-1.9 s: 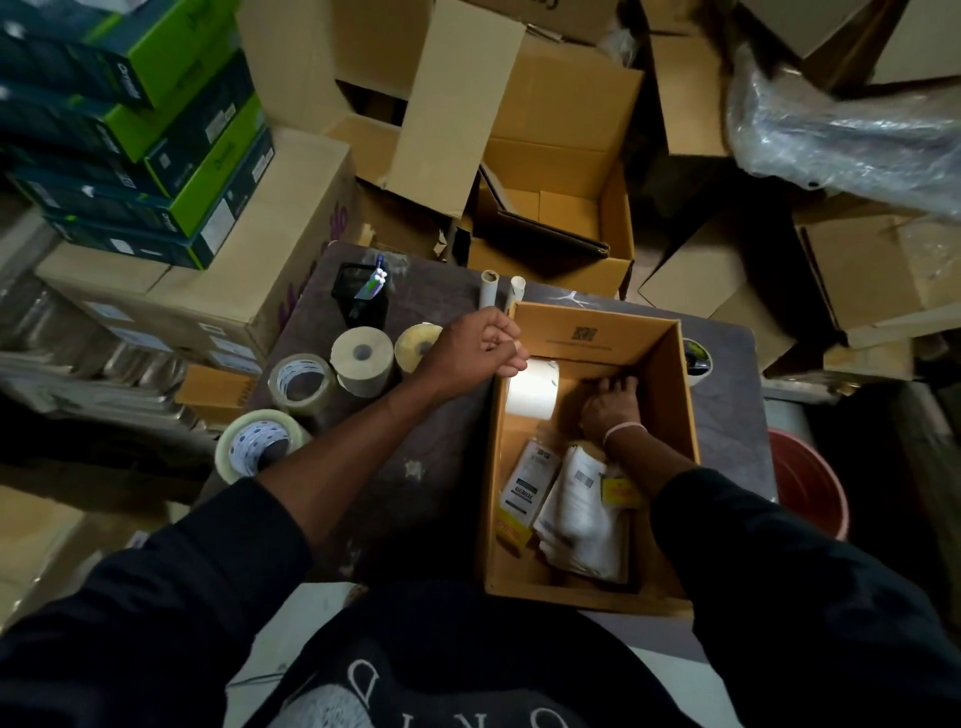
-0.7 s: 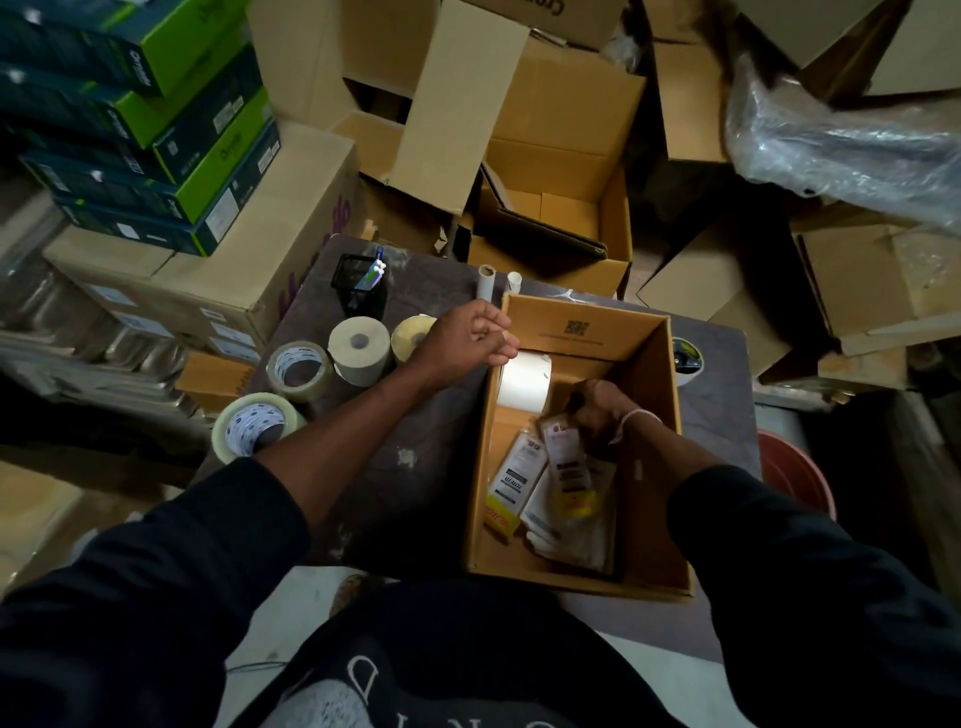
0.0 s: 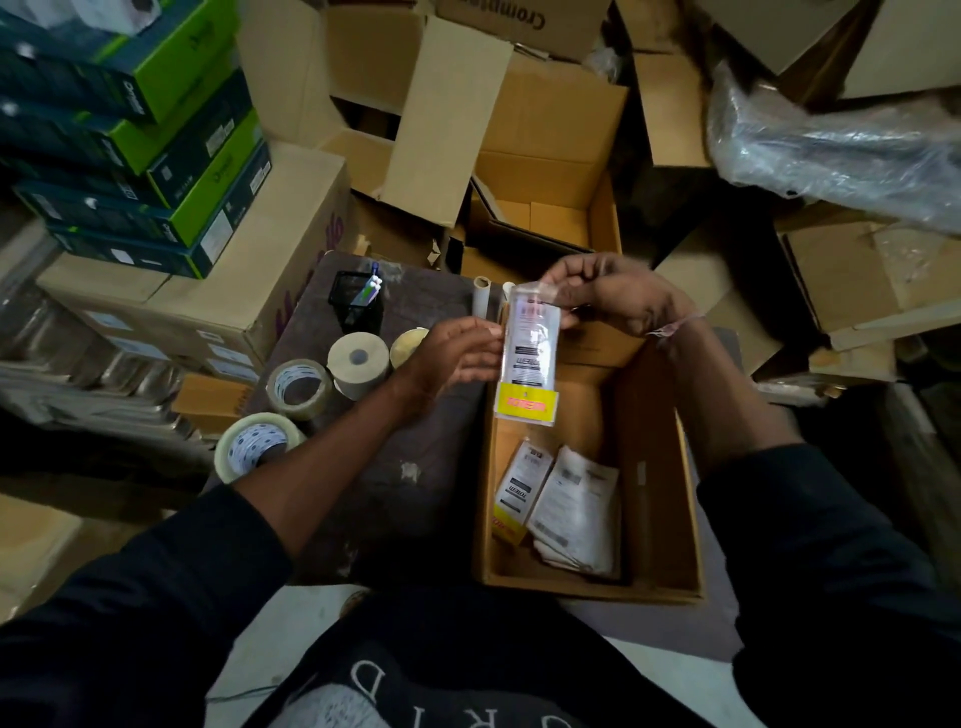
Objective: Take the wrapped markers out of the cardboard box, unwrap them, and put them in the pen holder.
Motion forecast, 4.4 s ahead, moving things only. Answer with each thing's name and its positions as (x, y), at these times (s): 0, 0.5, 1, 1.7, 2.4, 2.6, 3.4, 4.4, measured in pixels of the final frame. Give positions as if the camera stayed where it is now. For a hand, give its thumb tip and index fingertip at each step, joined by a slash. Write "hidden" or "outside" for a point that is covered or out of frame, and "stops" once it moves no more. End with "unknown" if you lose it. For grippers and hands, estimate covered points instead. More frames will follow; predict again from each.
clear marker packet with yellow header: (530, 354) (461, 354) (402, 365) (375, 366) (371, 379) (365, 376) (348, 339) (327, 336)
bunch of red markers: (532, 330) (472, 328) (420, 343) (399, 345) (400, 353) (403, 345) (411, 327) (403, 324)
left hand: (499, 334)/(509, 336) (456, 357)/(458, 343) (404, 358)/(407, 349) (379, 359)/(383, 352) (377, 373)/(379, 358) (364, 391)/(371, 375) (318, 361)/(323, 340) (292, 350)/(289, 334)
right hand: (546, 303)/(541, 298) (499, 278)/(508, 295) (463, 306)/(452, 306) (434, 315)/(406, 312) (412, 342)/(397, 329) (415, 333)/(409, 320) (412, 338)/(414, 319) (408, 321)/(405, 312)

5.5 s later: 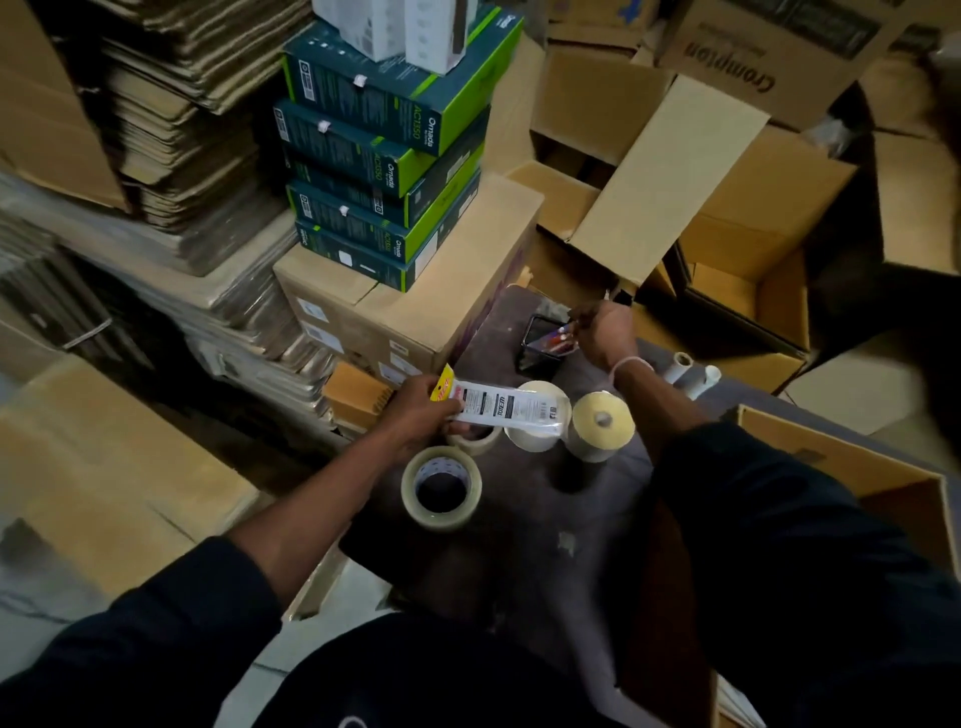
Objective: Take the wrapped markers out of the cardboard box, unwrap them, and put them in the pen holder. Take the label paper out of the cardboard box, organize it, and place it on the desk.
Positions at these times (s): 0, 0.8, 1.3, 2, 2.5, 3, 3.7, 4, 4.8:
clear marker packet with yellow header: (500, 405) (612, 404) (768, 491) (773, 556) hidden hidden (778, 554) stops
white label roll: (741, 511) (741, 511) (741, 511) (741, 511) (741, 511) (747, 511) (837, 552) (866, 517) (625, 415)
left hand: (460, 406)/(462, 395) (573, 391)/(572, 381) (744, 439)/(726, 414) (744, 463)/(718, 447) (743, 458)/(718, 447) (745, 461)/(718, 451) (738, 473)/(714, 467) (718, 509)/(702, 510) (573, 478)/(569, 474)
right hand: (583, 322)/(575, 318) (683, 427)/(687, 421) (792, 515)/(794, 527) (822, 554)/(821, 532) (746, 514)/(753, 512) (746, 507)/(742, 503) (881, 532)/(833, 509) (916, 508)/(863, 472) (614, 416)/(628, 383)

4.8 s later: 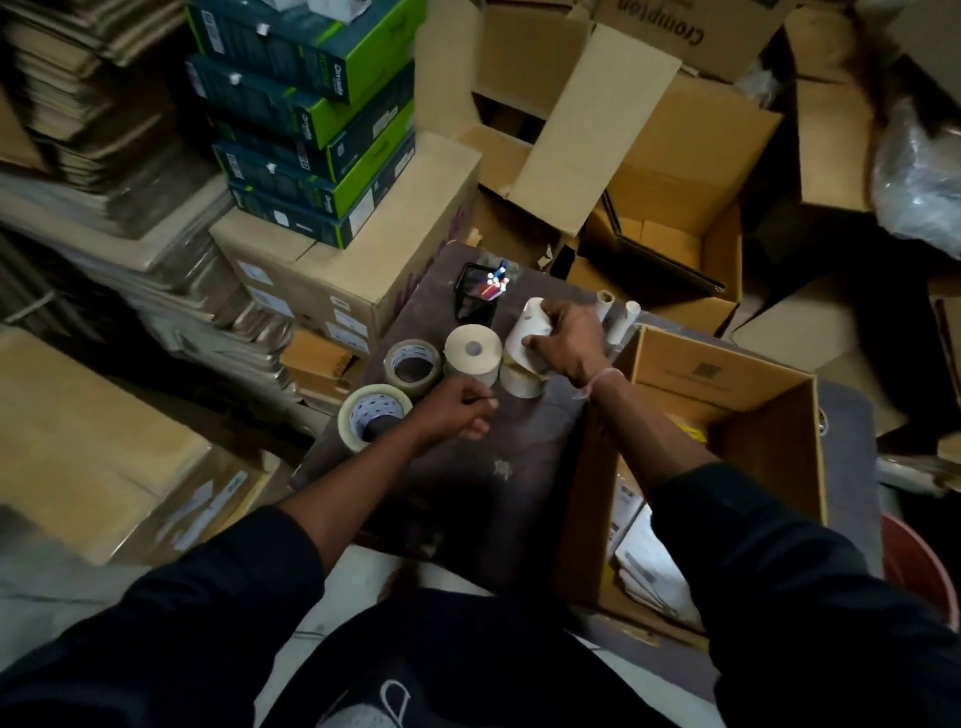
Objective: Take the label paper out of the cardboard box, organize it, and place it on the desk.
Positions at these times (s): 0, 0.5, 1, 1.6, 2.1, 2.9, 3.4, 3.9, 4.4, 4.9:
white label roll: (530, 336) (480, 402) (486, 410) (494, 413) stops
stack of printed label papers: (655, 567) (655, 567) (655, 567) (655, 567) (681, 570) (684, 577) (686, 576) (669, 490) (747, 397) (684, 381)
open brown cardboard box: (698, 488) (698, 488) (698, 488) (698, 488) (698, 488) (704, 492) (706, 493) (712, 496) stops
left hand: (494, 402)/(491, 399) (426, 361)/(433, 357) (435, 359)/(437, 353) (565, 340)/(570, 333) (638, 389)/(616, 386) (637, 392)/(614, 393) (633, 390)/(612, 392) (635, 386)/(611, 398) (648, 350)/(644, 365) (627, 362)/(627, 356)
right hand: (525, 341)/(540, 311) (474, 418)/(485, 394) (483, 443)/(519, 396) (654, 372)/(649, 375) (650, 518)/(649, 490) (661, 555)/(619, 518) (658, 542)/(647, 529) (671, 494)/(657, 473) (732, 396)/(724, 369) (723, 350)/(755, 331)

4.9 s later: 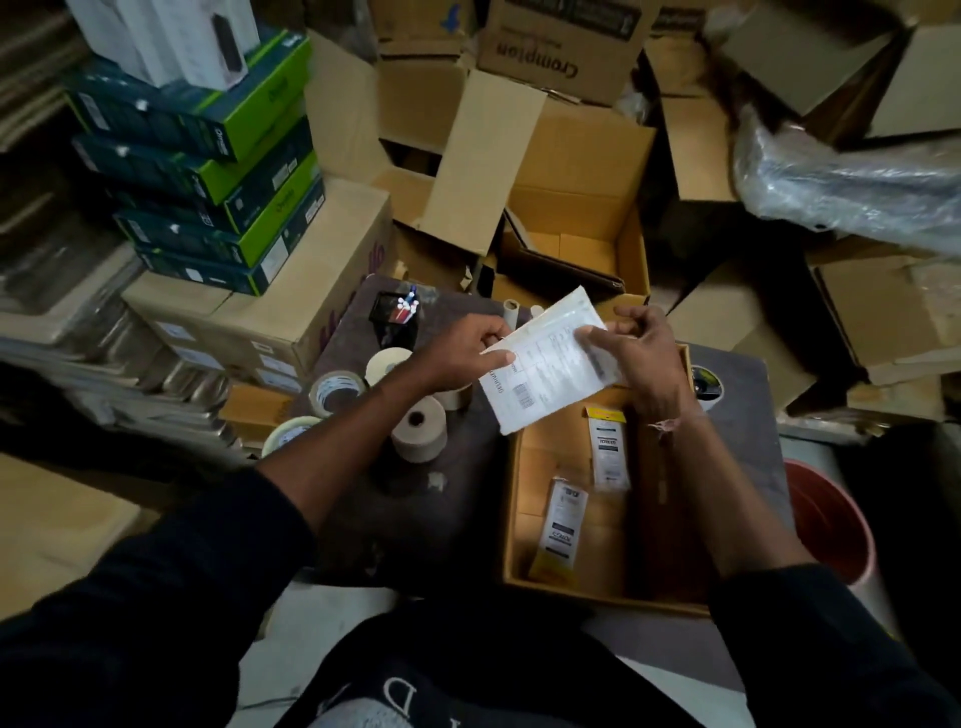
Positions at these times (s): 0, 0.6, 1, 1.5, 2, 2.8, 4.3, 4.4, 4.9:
stack of printed label papers: (550, 362) (511, 338) (491, 335) (467, 336) (468, 331) (465, 335) (376, 344) (376, 349) (397, 414)
left hand: (510, 356)/(510, 350) (489, 296)/(474, 279) (473, 340)/(474, 335) (441, 329)/(450, 323) (438, 321)/(444, 310) (422, 321)/(434, 316) (371, 340)/(374, 323) (366, 345)/(369, 324) (370, 424)/(374, 391)
right hand: (583, 331)/(614, 311) (540, 345)/(550, 349) (513, 349)/(524, 359) (494, 343)/(506, 354) (508, 337)/(512, 332) (510, 342)/(508, 322) (410, 339)/(429, 341) (407, 350)/(425, 347) (410, 438)/(412, 415)

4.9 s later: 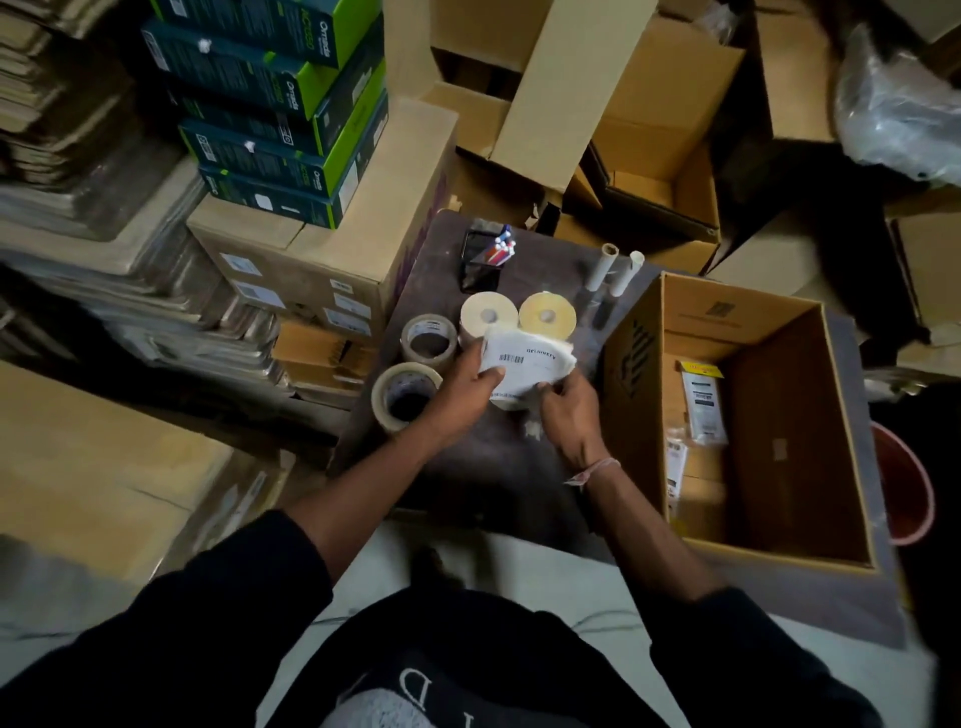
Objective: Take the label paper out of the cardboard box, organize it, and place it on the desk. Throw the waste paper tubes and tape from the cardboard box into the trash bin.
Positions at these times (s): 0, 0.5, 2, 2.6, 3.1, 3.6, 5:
stack of printed label papers: (524, 365) (510, 422) (498, 451) (498, 444) (511, 437) stops
open brown cardboard box: (743, 420) (743, 420) (743, 420) (743, 420) (743, 420) (737, 434) (787, 505)
left hand: (497, 374)/(495, 339) (490, 444)/(483, 405) (453, 464)/(447, 456) (469, 474)/(463, 459) (580, 436)/(580, 425) (682, 400)/(667, 365) (710, 431)/(660, 368)
right hand: (540, 389)/(537, 365) (531, 449)/(535, 430) unknown

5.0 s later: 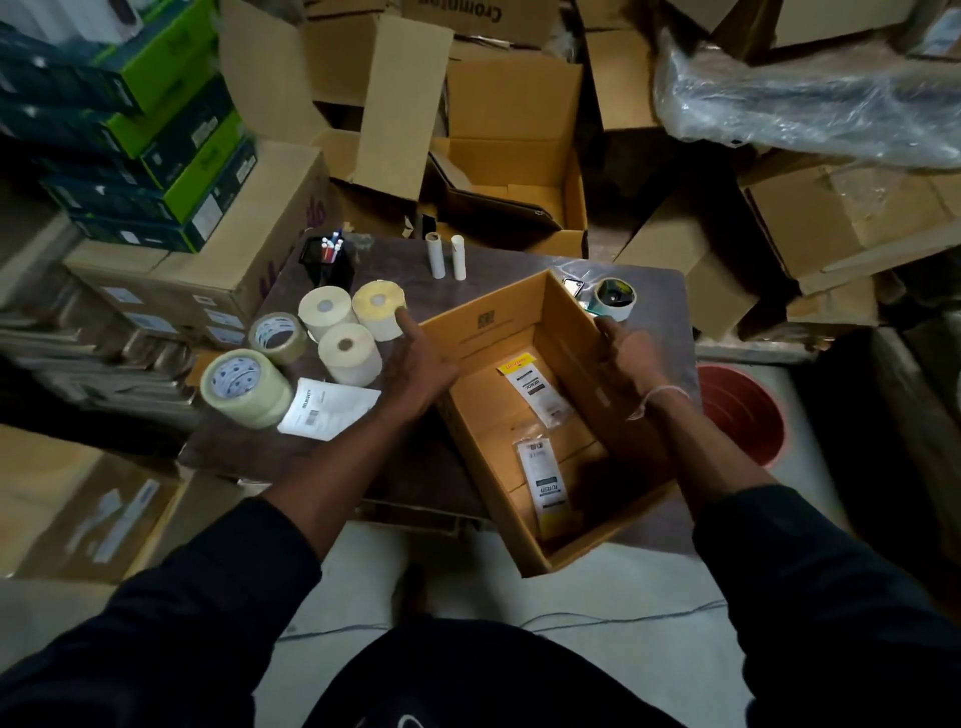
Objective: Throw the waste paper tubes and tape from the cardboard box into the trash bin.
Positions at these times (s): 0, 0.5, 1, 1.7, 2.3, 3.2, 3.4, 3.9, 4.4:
open brown cardboard box: (548, 420) (526, 405) (502, 394) stops
wide white paper tube: (435, 255) (435, 255) (435, 255) (438, 251) (498, 213) (737, 362) (736, 381) (710, 422) (710, 422)
narrow white paper tube: (458, 257) (458, 257) (458, 257) (456, 254) (540, 206) (800, 382) (797, 400) (731, 398) (731, 398)
left hand: (453, 359)/(403, 310) (441, 311)/(428, 306) (421, 262)/(422, 272) (439, 250)/(434, 236) (502, 210)/(492, 187) (743, 348)/(745, 331) (749, 367)/(746, 350) (715, 321)/(704, 297) (605, 266)/(609, 262)
right hand: (611, 346)/(594, 318) (553, 324)/(532, 309) (475, 242)/(481, 258) (458, 251)/(458, 240) (538, 198)/(551, 196) (816, 371)/(823, 376) (818, 388)/(821, 392) (770, 353)/(782, 339) (669, 298)/(677, 280)

